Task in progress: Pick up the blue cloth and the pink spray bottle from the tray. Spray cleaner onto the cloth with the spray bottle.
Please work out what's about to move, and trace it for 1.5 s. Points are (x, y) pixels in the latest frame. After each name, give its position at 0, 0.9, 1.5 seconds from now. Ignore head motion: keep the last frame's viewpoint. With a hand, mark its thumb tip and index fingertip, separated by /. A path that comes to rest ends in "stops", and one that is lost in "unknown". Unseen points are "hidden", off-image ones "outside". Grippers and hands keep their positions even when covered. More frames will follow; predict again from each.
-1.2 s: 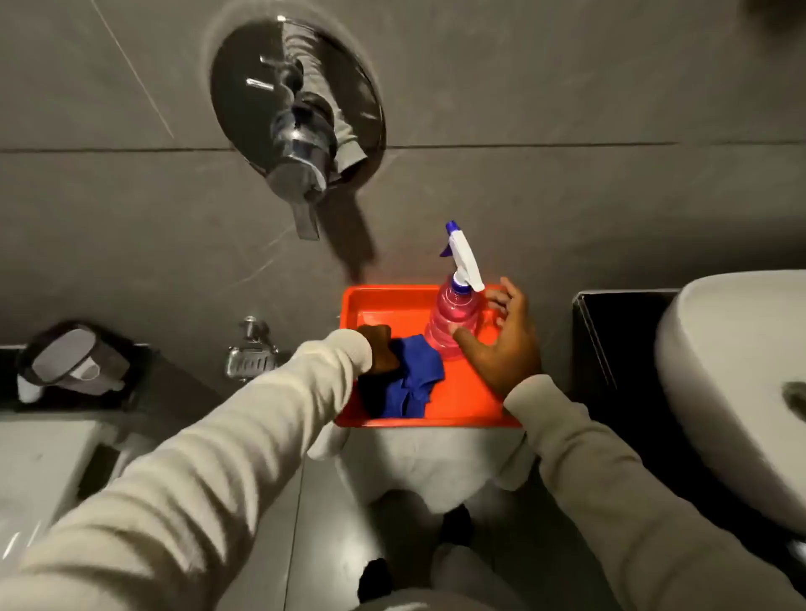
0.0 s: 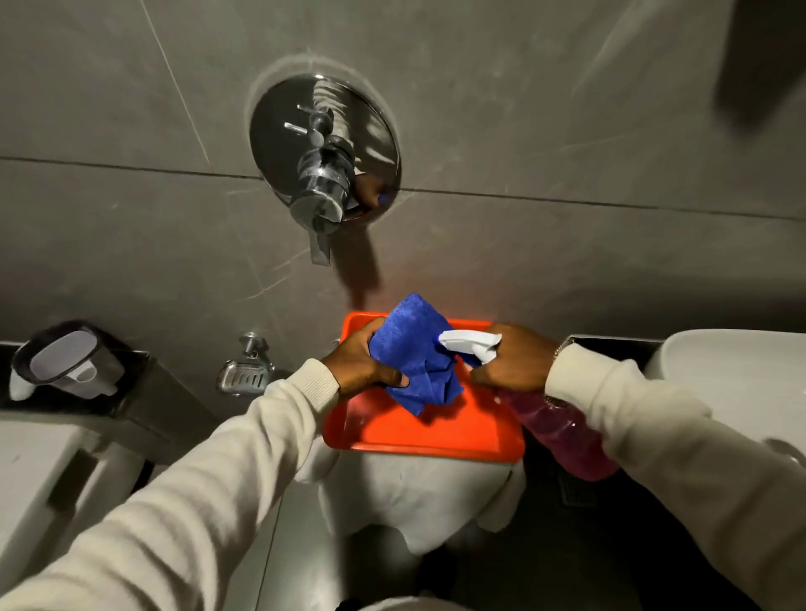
blue cloth: (417, 354) (402, 346) (405, 384)
pink spray bottle: (542, 409) (493, 357) (460, 331)
left hand: (408, 384)/(406, 327) (391, 377)/(389, 328) (395, 420)/(394, 365)
right hand: (473, 376)/(438, 338) (469, 314)/(459, 304) (453, 325)/(480, 304)

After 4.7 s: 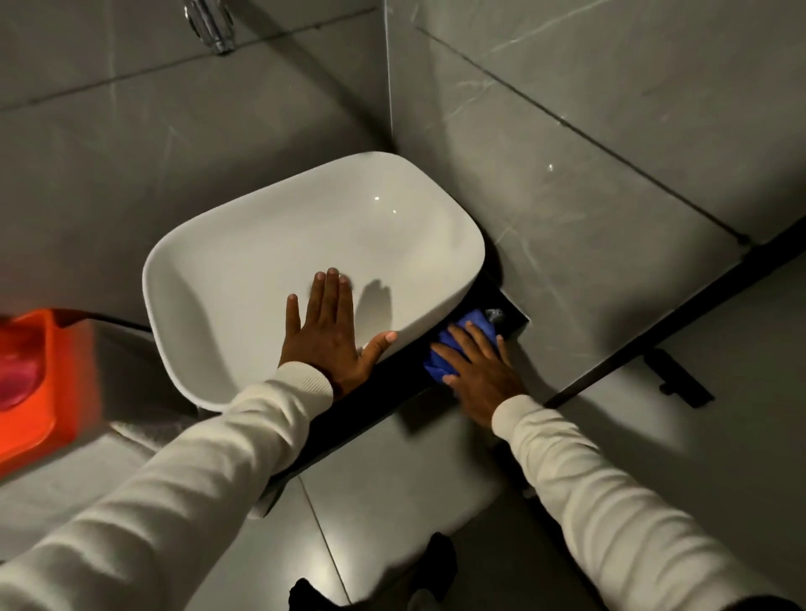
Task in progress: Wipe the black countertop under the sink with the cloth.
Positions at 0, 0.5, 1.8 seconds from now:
blue cloth: (461, 345) (488, 315) (80, 538)
left hand: (387, 331)/(340, 276) (390, 331)/(341, 275) (98, 483)/(125, 491)
right hand: (447, 374)/(437, 341) (466, 331)/(467, 308) (62, 523)/(83, 490)

